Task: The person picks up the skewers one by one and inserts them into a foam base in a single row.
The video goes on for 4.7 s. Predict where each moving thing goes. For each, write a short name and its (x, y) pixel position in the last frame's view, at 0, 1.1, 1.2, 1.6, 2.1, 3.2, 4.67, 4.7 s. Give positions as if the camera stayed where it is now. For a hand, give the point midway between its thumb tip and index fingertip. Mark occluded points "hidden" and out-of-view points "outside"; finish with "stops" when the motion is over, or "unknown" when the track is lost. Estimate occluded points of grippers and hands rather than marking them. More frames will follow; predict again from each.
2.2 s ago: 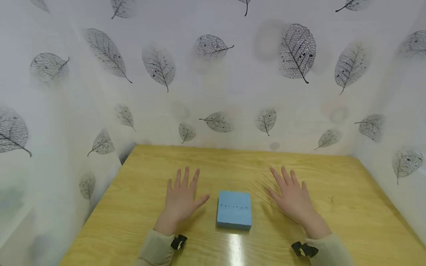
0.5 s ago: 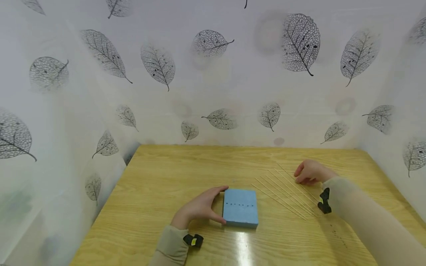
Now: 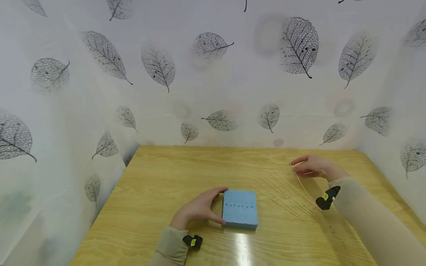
blue foam base: (240, 209) (235, 198) stops
bamboo skewer: (303, 186) (243, 162) (236, 166) (227, 172) (223, 174) stops
left hand: (227, 205) (223, 195) stops
right hand: (291, 168) (244, 165) (237, 168) (226, 173) (222, 176) (245, 168) (288, 179) (288, 179)

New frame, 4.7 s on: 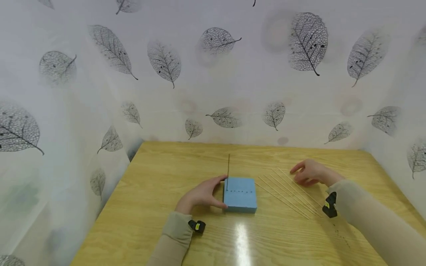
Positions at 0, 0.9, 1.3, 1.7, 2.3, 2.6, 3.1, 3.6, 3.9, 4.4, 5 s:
bamboo skewer: (301, 188) (305, 191) (304, 176) (297, 157) (284, 147) (274, 152) (243, 163) (236, 169) (234, 170) stops
right hand: (292, 177) (293, 178) (294, 163) (294, 147) (284, 145) (275, 150) (244, 160) (236, 166) (233, 168) stops

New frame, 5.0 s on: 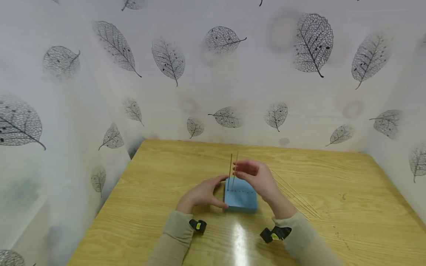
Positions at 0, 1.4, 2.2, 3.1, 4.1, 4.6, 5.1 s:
bamboo skewer: (298, 192) (298, 192) (298, 192) (297, 194) (303, 195) (304, 184) (295, 155)
right hand: (235, 169) (288, 151) (290, 175) (287, 185) (290, 179) (294, 165) (294, 153)

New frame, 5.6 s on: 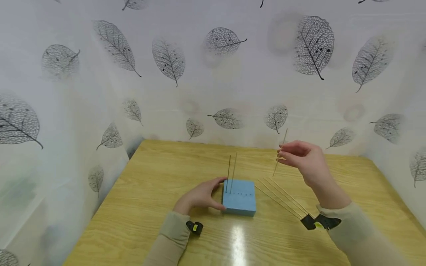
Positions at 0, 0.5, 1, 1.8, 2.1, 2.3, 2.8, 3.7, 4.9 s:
bamboo skewer: (280, 153) (259, 159) (245, 169) (239, 172) stops
right hand: (280, 151) (259, 158) (246, 168) (239, 171) (239, 172) (238, 172) (237, 174) (267, 164) (288, 183)

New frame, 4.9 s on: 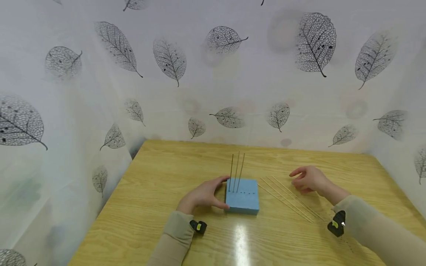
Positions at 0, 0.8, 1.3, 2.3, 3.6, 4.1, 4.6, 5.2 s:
bamboo skewer: (297, 197) (297, 197) (298, 197) (303, 168) (267, 161) (250, 170) (246, 173) (245, 174)
right hand: (291, 181) (292, 192) (292, 192) (297, 161) (266, 161) (249, 168) (245, 172) (244, 174)

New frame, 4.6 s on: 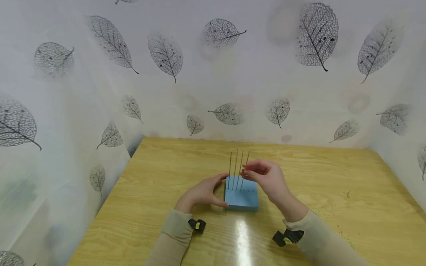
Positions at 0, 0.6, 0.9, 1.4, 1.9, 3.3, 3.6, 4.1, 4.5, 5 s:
right hand: (244, 170) (243, 172) (244, 172) (245, 171) (263, 163) (287, 188) (287, 190) (287, 191) (288, 190) (286, 177)

